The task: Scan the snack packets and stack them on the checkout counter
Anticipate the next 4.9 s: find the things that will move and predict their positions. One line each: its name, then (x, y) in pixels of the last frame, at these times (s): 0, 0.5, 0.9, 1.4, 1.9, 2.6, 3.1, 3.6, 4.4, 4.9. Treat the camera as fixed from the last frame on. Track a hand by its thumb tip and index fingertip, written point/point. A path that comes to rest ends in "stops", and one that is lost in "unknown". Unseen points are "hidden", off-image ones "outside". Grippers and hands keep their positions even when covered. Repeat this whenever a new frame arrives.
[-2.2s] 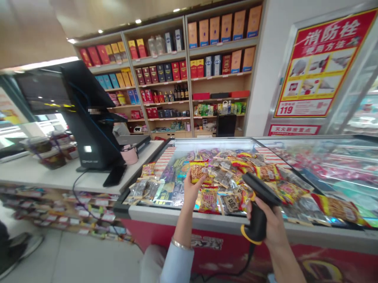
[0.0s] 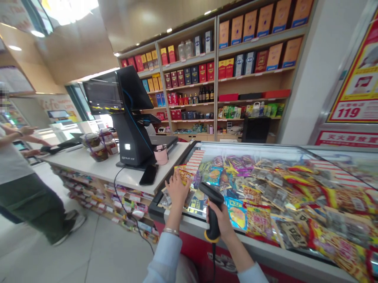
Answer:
black and yellow barcode scanner: (213, 210) (213, 208) (219, 210) (285, 212) (372, 242) outside outside outside (370, 263) (364, 263)
small clear packet of dark snack: hidden hidden hidden hidden hidden (268, 185) (272, 188) (266, 189) (253, 180) (243, 174)
left hand: (186, 179)/(177, 169) (186, 180)/(180, 173) (187, 178)/(182, 170) (215, 175)/(207, 164) (263, 193)/(249, 178) (283, 203)/(268, 182) (277, 198)/(272, 180) (269, 194)/(266, 187) unknown
right hand: (208, 200)/(206, 205) (209, 199)/(207, 205) (215, 199)/(213, 204) (281, 201)/(276, 206) (365, 227)/(353, 230) outside/(364, 239) outside/(364, 239) unknown

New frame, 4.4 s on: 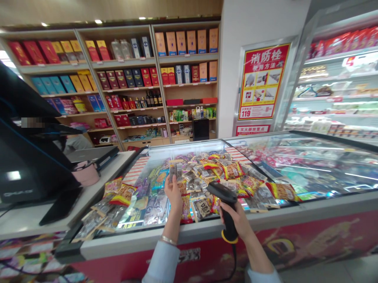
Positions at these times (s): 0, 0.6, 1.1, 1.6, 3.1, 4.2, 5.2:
black and yellow barcode scanner: (226, 209) (225, 211) (233, 202) (199, 193) (143, 209) (160, 199) (237, 183)
small clear packet of dark snack: (181, 176) (172, 173) (172, 171) (128, 186) (105, 205) hidden hidden
right hand: (220, 202)/(221, 211) (218, 205)/(218, 214) (228, 194)/(225, 197) (195, 186)/(195, 186) (138, 201)/(140, 205) (154, 192)/(157, 193) (235, 176)/(234, 178)

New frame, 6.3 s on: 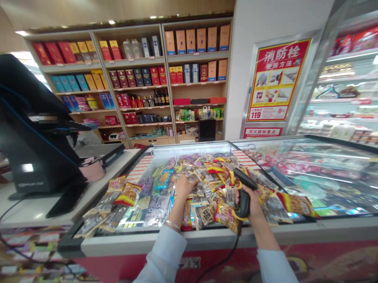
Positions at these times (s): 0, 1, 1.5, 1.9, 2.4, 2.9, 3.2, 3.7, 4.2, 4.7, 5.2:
black and yellow barcode scanner: (244, 193) (237, 188) (224, 198) (225, 199) (226, 194) (224, 194) (225, 193) (231, 190) (186, 195) (154, 205) (148, 216)
clear tan-edged snack packet: (190, 176) (178, 167) (176, 162) (176, 163) (174, 162) (173, 162) (172, 163) (165, 159) (107, 195) (99, 201) (107, 201)
left hand: (194, 179)/(186, 174) (182, 171)/(181, 172) (175, 171)/(173, 172) (173, 171)/(172, 171) (172, 171)/(171, 172) (171, 171)/(170, 173) (171, 171)/(170, 173) (163, 171)/(162, 171) (103, 199)/(102, 201) (104, 197)/(105, 193) (109, 198)/(109, 194)
right hand: (241, 185)/(238, 187) (233, 179)/(233, 185) (216, 191)/(220, 202) (217, 192)/(220, 201) (219, 188)/(223, 192) (218, 189)/(220, 194) (218, 189)/(221, 194) (224, 183)/(225, 187) (180, 188)/(183, 193) (150, 197)/(152, 202) (144, 205)/(146, 211)

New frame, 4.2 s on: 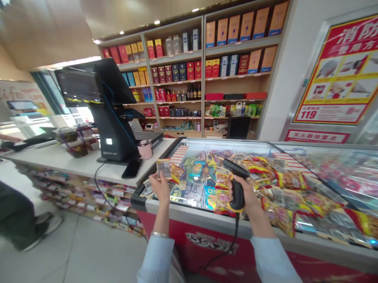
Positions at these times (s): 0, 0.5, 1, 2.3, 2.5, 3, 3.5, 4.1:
black and yellow barcode scanner: (237, 183) (202, 186) (196, 194) (245, 186) (278, 186) (288, 191) (285, 193) (280, 187)
clear tan-edged snack packet: (164, 169) (155, 173) (159, 175) stops
small yellow and red snack packet: (223, 179) (223, 179) (223, 179) (223, 179) (223, 179) (223, 179) (217, 174) (207, 157)
left hand: (161, 172)/(159, 173) (158, 171)/(157, 169) (161, 173)/(160, 170) (192, 167)/(184, 161) (212, 168)/(201, 160) (228, 177)/(221, 168) (221, 170)/(217, 170) (209, 159)/(202, 156)
right hand: (232, 175)/(232, 181) (199, 178)/(198, 183) (193, 184)/(193, 189) (243, 178)/(239, 181) (275, 178)/(270, 179) (282, 182)/(280, 185) (280, 183)/(280, 184) (275, 178)/(274, 182)

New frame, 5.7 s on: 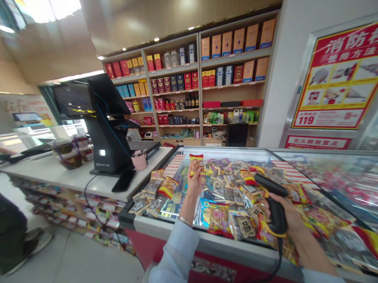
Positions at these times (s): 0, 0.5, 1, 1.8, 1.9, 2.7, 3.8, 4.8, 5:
black and yellow barcode scanner: (275, 205) (244, 191) (191, 193) (185, 197) (185, 197) (206, 193) (281, 201) stops
small yellow and red snack packet: (196, 166) (167, 165) (155, 174) (160, 178) stops
small clear packet of dark snack: hidden hidden hidden hidden hidden hidden (227, 176) (229, 174) (226, 168)
left hand: (200, 168)/(195, 162) (169, 170)/(165, 162) (154, 171)/(150, 169) (156, 175)/(154, 174) (156, 175)/(154, 174) (160, 171)/(156, 167) (233, 185)/(229, 172) (227, 180)/(225, 172) (226, 176)/(221, 170)
right hand: (267, 193)/(265, 196) (238, 182)/(237, 185) (188, 185)/(188, 189) (182, 189)/(182, 193) (182, 189)/(182, 193) (204, 184)/(203, 188) (276, 191)/(274, 194) (278, 190)/(274, 197) (279, 191)/(275, 197)

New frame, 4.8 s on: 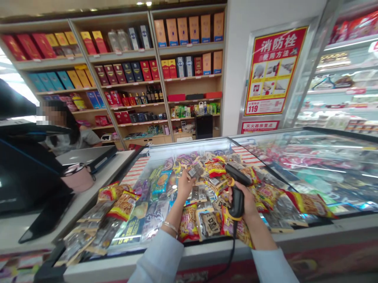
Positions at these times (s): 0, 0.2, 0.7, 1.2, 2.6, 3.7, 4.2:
black and yellow barcode scanner: (238, 192) (238, 193) (238, 195) (238, 194) hidden (142, 218) (143, 219)
small clear packet of dark snack: (194, 171) (190, 167) (194, 167) (193, 166) (182, 161) (93, 213) (92, 217)
left hand: (193, 179)/(191, 170) (191, 175)/(186, 169) (193, 174)/(192, 162) (191, 173)/(190, 161) (180, 173)/(177, 156) (96, 211)/(97, 205) (93, 214)/(96, 206)

